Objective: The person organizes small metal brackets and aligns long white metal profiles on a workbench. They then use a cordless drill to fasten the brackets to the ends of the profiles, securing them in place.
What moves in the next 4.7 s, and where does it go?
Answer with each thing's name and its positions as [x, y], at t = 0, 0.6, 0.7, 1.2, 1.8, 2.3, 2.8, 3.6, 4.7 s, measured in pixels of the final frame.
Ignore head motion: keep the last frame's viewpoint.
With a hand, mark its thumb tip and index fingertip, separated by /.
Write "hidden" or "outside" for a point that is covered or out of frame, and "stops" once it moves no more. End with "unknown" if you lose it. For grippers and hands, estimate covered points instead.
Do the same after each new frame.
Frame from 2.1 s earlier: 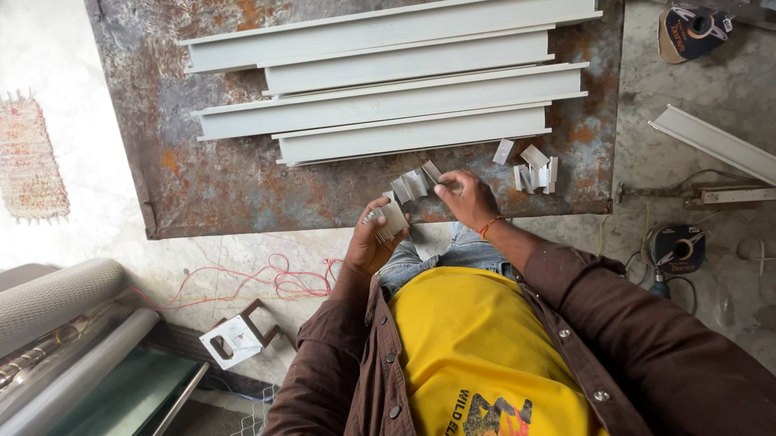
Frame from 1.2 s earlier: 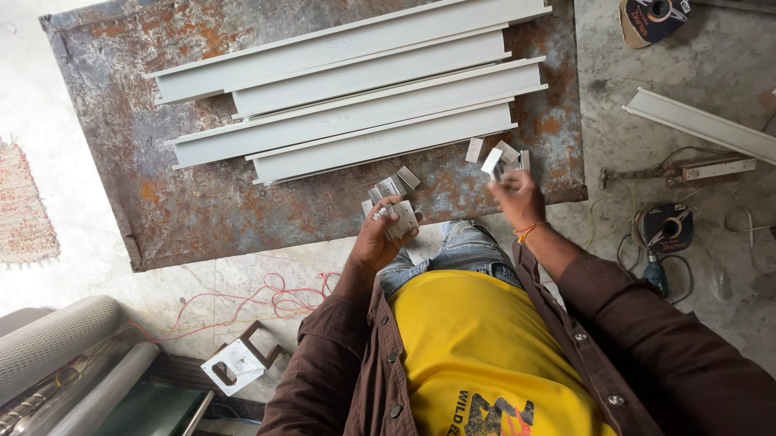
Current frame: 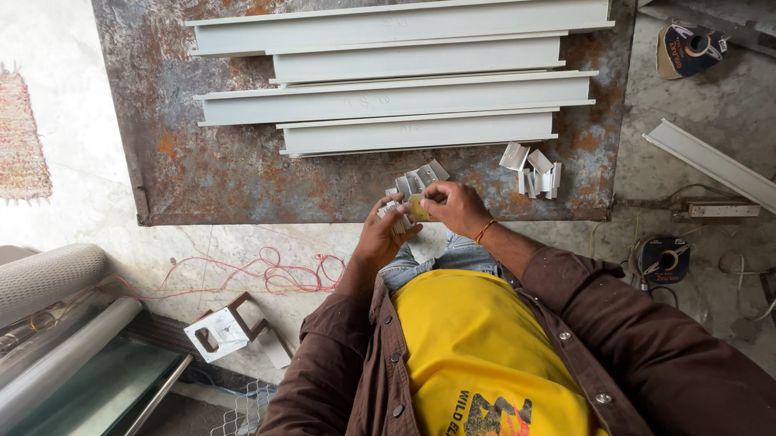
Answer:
stack of small metal brackets: [395, 218] [400, 216] [398, 217] [386, 213] [418, 217] [444, 205] [452, 217] [454, 223] [438, 209]
small metal angle bracket: [418, 206] [422, 202] [411, 205] [421, 194] [430, 209] [463, 199] [603, 97] [587, 97] [451, 186]
left hand: [398, 208]/[399, 196] [393, 208]/[404, 201] [392, 207]/[404, 199] [379, 206]/[385, 201] [429, 209]/[430, 204] [454, 196]/[456, 197] [452, 210]/[450, 211] [450, 217]/[448, 220] [432, 192]/[445, 191]
right hand: [424, 205]/[427, 199] [415, 211]/[418, 202] [418, 204]/[421, 199] [423, 193]/[427, 192] [432, 210]/[435, 201] [473, 197]/[473, 193] [614, 93]/[626, 93] [591, 85]/[597, 82] [456, 190]/[455, 190]

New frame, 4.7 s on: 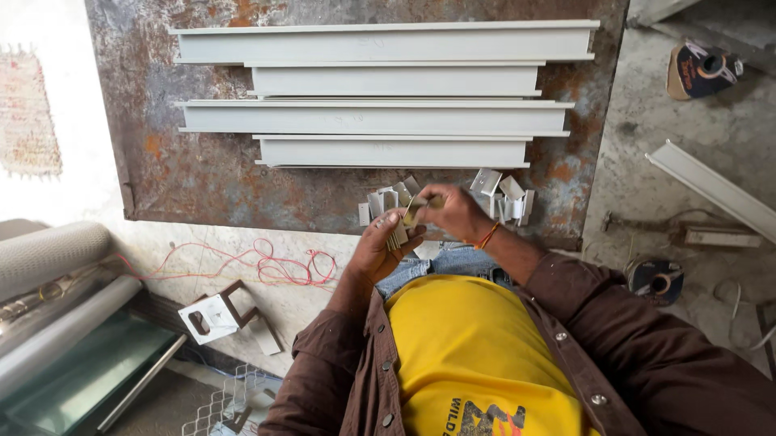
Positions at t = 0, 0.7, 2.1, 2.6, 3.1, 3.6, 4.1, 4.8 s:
stack of small metal brackets: [398, 233] [359, 227] [372, 220] [384, 224] [366, 227] [382, 210] [383, 222] [384, 229]
small metal angle bracket: [415, 210] [373, 216] [419, 223] [412, 213] [403, 240] [470, 242] [468, 238] hidden
left hand: [393, 215]/[408, 214] [357, 212]/[368, 213] [368, 206]/[388, 207] [382, 206]/[398, 214] [368, 202]/[405, 210] [381, 192]/[392, 199] [385, 207]/[402, 195] [373, 214]/[411, 201]
right hand: [418, 214]/[421, 212] [368, 219]/[373, 206] [432, 209]/[423, 203] [401, 220]/[405, 206] [412, 242]/[399, 194] [464, 232]/[463, 213] [466, 220]/[464, 216] [404, 219]/[408, 211]

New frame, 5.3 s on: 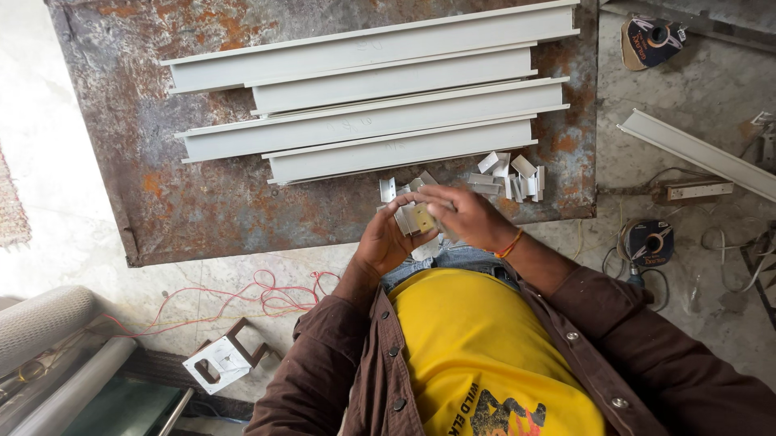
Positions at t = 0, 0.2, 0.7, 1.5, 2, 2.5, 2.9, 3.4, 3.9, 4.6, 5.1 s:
stack of small metal brackets: [415, 219] [411, 220] [379, 246] [358, 239] hidden hidden hidden hidden hidden hidden [362, 217]
left hand: [395, 202]/[421, 196] [403, 208]/[410, 193] [385, 240]/[384, 230] [358, 223]/[363, 219] [380, 215]/[375, 202] [367, 197]/[362, 197] [345, 220]/[346, 227] [365, 229]/[358, 225] [384, 216]/[378, 198] [378, 236]/[366, 197] [373, 231]/[364, 194]
right hand: [431, 208]/[422, 187] [449, 196]/[445, 176] [464, 232]/[462, 205] [407, 221]/[413, 218] [385, 228]/[400, 228] [420, 241]/[426, 236] [412, 236]/[416, 234] [378, 233]/[383, 227] [485, 215]/[493, 211] [381, 210]/[393, 208] [434, 197]/[436, 191]

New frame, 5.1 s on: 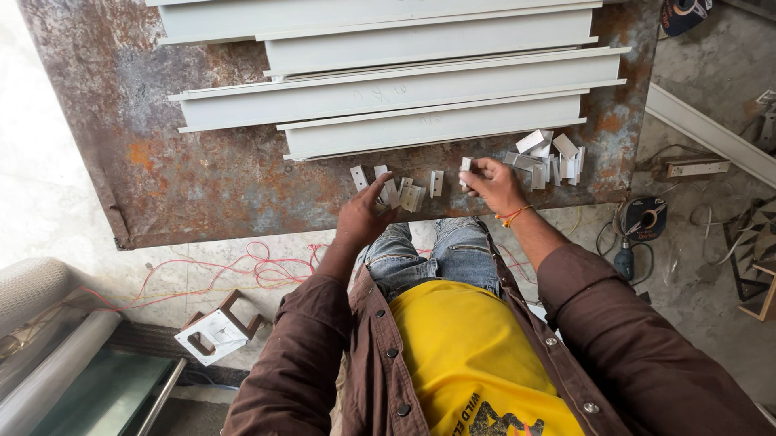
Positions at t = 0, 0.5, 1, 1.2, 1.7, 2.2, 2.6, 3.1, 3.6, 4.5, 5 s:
stack of small metal brackets: [388, 196] [382, 197] [379, 200] [380, 205] [392, 230] [410, 242] [418, 249] [415, 244] [384, 231] [420, 230] [404, 218]
small metal angle bracket: [467, 173] [467, 184] [456, 179] [453, 177] [447, 179] [441, 182] [440, 179] [440, 176] [439, 173] [444, 181] [465, 179]
small metal angle bracket: [413, 197] [413, 197] [413, 197] [413, 197] [413, 197] [413, 197] [399, 187] [418, 196] stops
left hand: [399, 212]/[391, 171] [398, 216]/[381, 184] [392, 220]/[375, 188] [392, 223]/[380, 187] [400, 244]/[388, 208] [414, 262]/[412, 226] [421, 267]/[421, 232] [419, 262]/[415, 227] [397, 241]/[384, 220] [432, 246]/[420, 214] [411, 234]/[397, 200]
right hand: [465, 176]/[466, 168] [475, 182]/[477, 178] [458, 187]/[468, 171] [453, 181]/[457, 171] [420, 219]/[423, 186] [486, 192]/[497, 158] [399, 185]/[401, 172] [410, 186]/[425, 173] [449, 180]/[443, 159] [462, 181]/[460, 179] [466, 179]/[470, 178]

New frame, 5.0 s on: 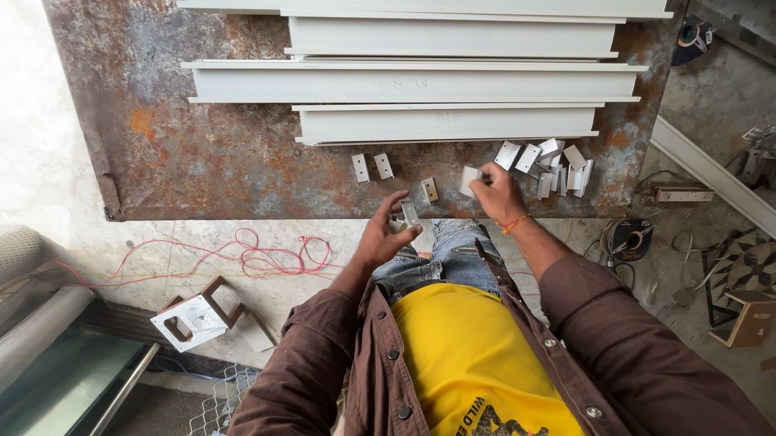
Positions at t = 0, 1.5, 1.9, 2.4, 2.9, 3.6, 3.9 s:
stack of small metal brackets: [409, 214] [370, 214] [378, 214] [386, 217] [398, 221] [355, 207] hidden
small metal angle bracket: hidden [490, 180] [437, 202] [402, 207] [416, 207] [428, 176] hidden
left hand: [416, 231]/[403, 195] [361, 197]/[378, 178] [370, 206]/[391, 175] [367, 190]/[400, 173] [387, 208]/[405, 190] [376, 197]/[366, 195] [379, 184]/[369, 182]
right hand: [472, 182]/[476, 181] [505, 186]/[500, 184] [430, 205]/[436, 209] [403, 214]/[410, 208] [414, 220]/[414, 187] [408, 183]/[415, 180] [393, 179]/[402, 172]

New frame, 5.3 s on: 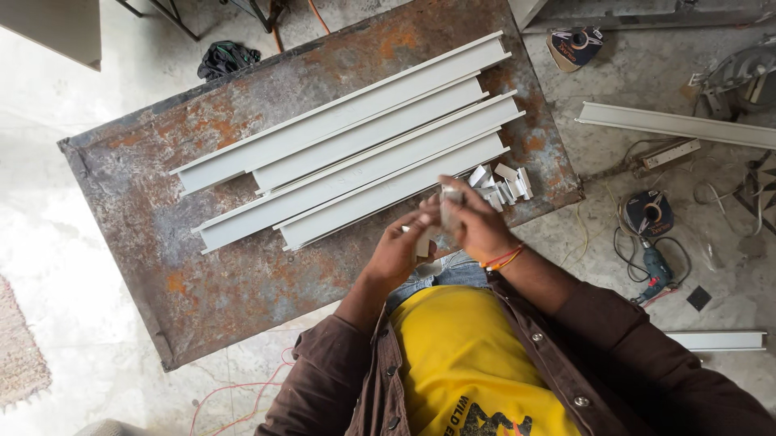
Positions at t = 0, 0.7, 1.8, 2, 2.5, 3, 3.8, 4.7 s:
stack of small metal brackets: [423, 242] [408, 219] [491, 143] [503, 145] [515, 139] [514, 149] [490, 174] hidden
small metal bracket with two holes: [450, 206] [437, 194] [555, 129] [576, 85] [561, 91] [562, 99] hidden [482, 174]
left hand: [425, 220]/[439, 215] [390, 203]/[408, 176] [475, 139]/[486, 106] [487, 131]/[498, 102] [515, 119]/[518, 104] [510, 120]/[510, 105] [490, 153]/[486, 151] [252, 267]/[230, 265]
right hand: [451, 202]/[438, 179] [428, 196]/[422, 169] [520, 154]/[513, 144] [548, 111]/[543, 84] [530, 119]/[546, 107] [528, 116]/[528, 127] [503, 147]/[504, 133] [489, 161]/[477, 160]

